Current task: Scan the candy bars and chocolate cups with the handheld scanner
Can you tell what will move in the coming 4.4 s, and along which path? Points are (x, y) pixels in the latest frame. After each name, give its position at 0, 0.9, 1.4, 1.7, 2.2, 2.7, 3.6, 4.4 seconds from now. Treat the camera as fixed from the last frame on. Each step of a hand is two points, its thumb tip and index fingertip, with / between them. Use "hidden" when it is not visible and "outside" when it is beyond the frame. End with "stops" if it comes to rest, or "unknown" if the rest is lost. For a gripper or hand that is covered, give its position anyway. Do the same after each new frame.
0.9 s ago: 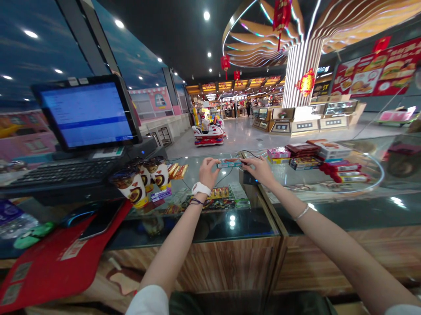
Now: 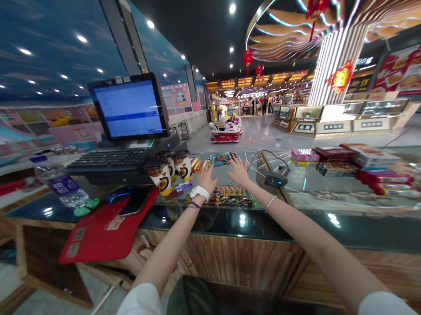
blue and brown candy bar: (222, 159) (214, 170) (213, 168) (212, 166) stops
left hand: (217, 178)/(214, 164) (211, 183)/(213, 177) (215, 183)/(216, 176) (216, 181)/(215, 173) (215, 179)/(212, 171) (219, 176)/(217, 166) (308, 182)/(308, 169) (322, 170)/(326, 159)
right hand: (229, 173)/(226, 166) (224, 177)/(219, 172) (224, 178)/(216, 171) (225, 180)/(215, 172) (219, 179)/(214, 172) (226, 178)/(223, 166) (322, 178)/(316, 163) (341, 171)/(332, 155)

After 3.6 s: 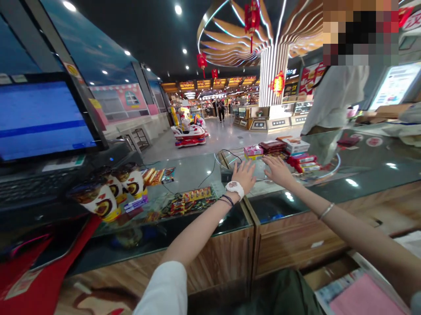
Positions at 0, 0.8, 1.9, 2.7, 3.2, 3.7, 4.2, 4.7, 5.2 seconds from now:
yellow candy bar: hidden hidden (270, 152) (224, 156) (206, 166) (208, 169) (209, 170) (207, 167) (207, 167)
left hand: (256, 177)/(255, 165) (267, 164)/(268, 153) (262, 157)/(263, 152) (219, 163)/(220, 156) (201, 171)/(203, 164) (204, 173)/(205, 168) (203, 173)/(203, 169) (199, 172)/(199, 169) (198, 172)/(198, 169)
right hand: (266, 170)/(260, 159) (280, 162)/(273, 150) (273, 154)/(267, 148) (231, 159)/(225, 152) (213, 169)/(206, 164) (217, 169)/(212, 166) (221, 167)/(215, 160) (243, 174)/(230, 170) (240, 175)/(228, 174)

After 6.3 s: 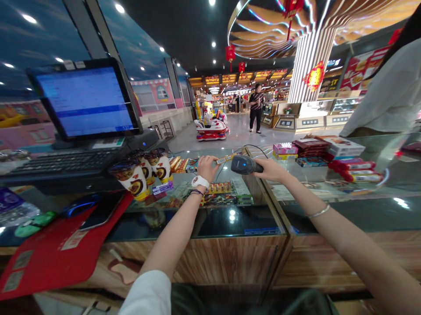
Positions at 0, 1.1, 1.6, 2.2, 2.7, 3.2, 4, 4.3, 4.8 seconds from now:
black handheld barcode scanner: (245, 165) (245, 165) (258, 170) (264, 171) stops
yellow candy bar: (226, 159) (226, 159) (229, 158) (232, 160) (233, 162) (227, 159) (197, 158) (195, 163) (194, 163)
left hand: (219, 163)/(219, 162) (219, 164)/(219, 162) (219, 163)/(219, 162) (222, 164)/(222, 162) (224, 166)/(225, 163) (217, 163)/(218, 158) (189, 165)/(190, 162) (193, 170)/(193, 168) (195, 173)/(198, 170)
right hand: (252, 173)/(250, 168) (253, 174)/(246, 163) (266, 172)/(255, 168) (272, 170)/(258, 167) (249, 165)/(242, 154) (240, 162)/(235, 156) (206, 160)/(203, 155) (201, 164)/(198, 158) (203, 172)/(196, 165)

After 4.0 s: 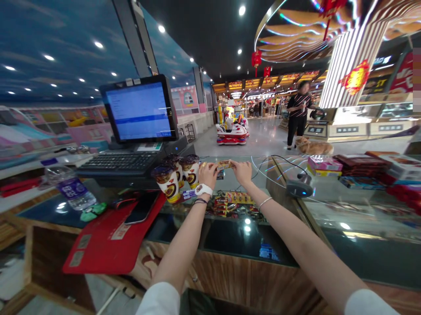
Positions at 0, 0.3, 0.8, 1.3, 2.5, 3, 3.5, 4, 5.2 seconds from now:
blue candy bar: (366, 182) (366, 182) (366, 182) (366, 182) (366, 182) (366, 182) hidden hidden (351, 174)
left hand: (218, 171)/(219, 167) (220, 176)/(220, 173) (222, 178)/(224, 176) (218, 182)/(221, 176) (223, 181)/(226, 172) (266, 187)/(270, 176) (335, 199)/(342, 187) (347, 187)/(350, 174) (340, 182)/(339, 183)
right hand: (233, 166)/(230, 161) (228, 170)/(225, 163) (229, 179)/(223, 171) (228, 185)/(221, 175) (236, 183)/(227, 169) (278, 186)/(268, 169) (348, 191)/(339, 174) (364, 190)/(358, 174) (356, 186)/(347, 177)

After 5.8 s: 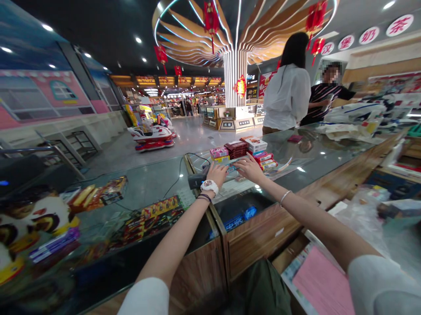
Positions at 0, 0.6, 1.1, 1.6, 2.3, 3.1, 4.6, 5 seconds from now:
black handheld barcode scanner: (197, 180) (197, 180) (197, 180) (197, 180) (197, 180) (203, 183) (189, 178) (189, 179)
blue candy bar: (232, 162) (200, 163) (172, 173) (178, 175) (176, 172) (173, 175) (167, 177) (168, 178)
left hand: (227, 173)/(230, 168) (195, 169)/(197, 160) (167, 178)/(169, 171) (171, 181)/(172, 174) (165, 179)/(166, 176) (164, 182)/(165, 178) (159, 184)/(161, 181) (160, 184)/(161, 181)
right hand: (237, 169)/(231, 166) (207, 163)/(201, 158) (180, 173)/(173, 168) (188, 173)/(183, 170) (204, 167)/(198, 159) (212, 180)/(199, 178) (198, 184)/(194, 177) (198, 185)/(194, 177)

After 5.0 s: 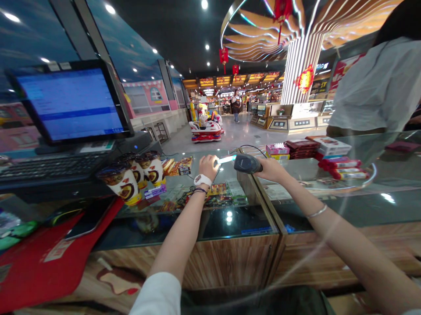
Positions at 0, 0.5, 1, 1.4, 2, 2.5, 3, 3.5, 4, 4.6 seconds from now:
black handheld barcode scanner: (247, 164) (247, 165) (254, 166) (259, 173) stops
blue candy bar: (227, 159) (227, 159) (229, 157) (229, 158) (231, 158) (221, 160) (193, 163) (185, 163) stops
left hand: (218, 164)/(220, 162) (218, 163)/(220, 161) (218, 162)/(219, 160) (219, 162)/(220, 160) (220, 163)/(222, 161) (209, 163)/(211, 159) (188, 167)/(191, 162) (183, 168)/(183, 160) (182, 169)/(181, 162) (179, 175)/(182, 166)
right hand: (253, 172)/(250, 164) (253, 174)/(250, 163) (261, 171)/(250, 164) (266, 173)/(254, 171) (267, 164)/(254, 157) (236, 165)/(226, 157) (202, 169)/(194, 162) (193, 163)/(187, 159) (187, 166)/(186, 159) (192, 176)/(186, 167)

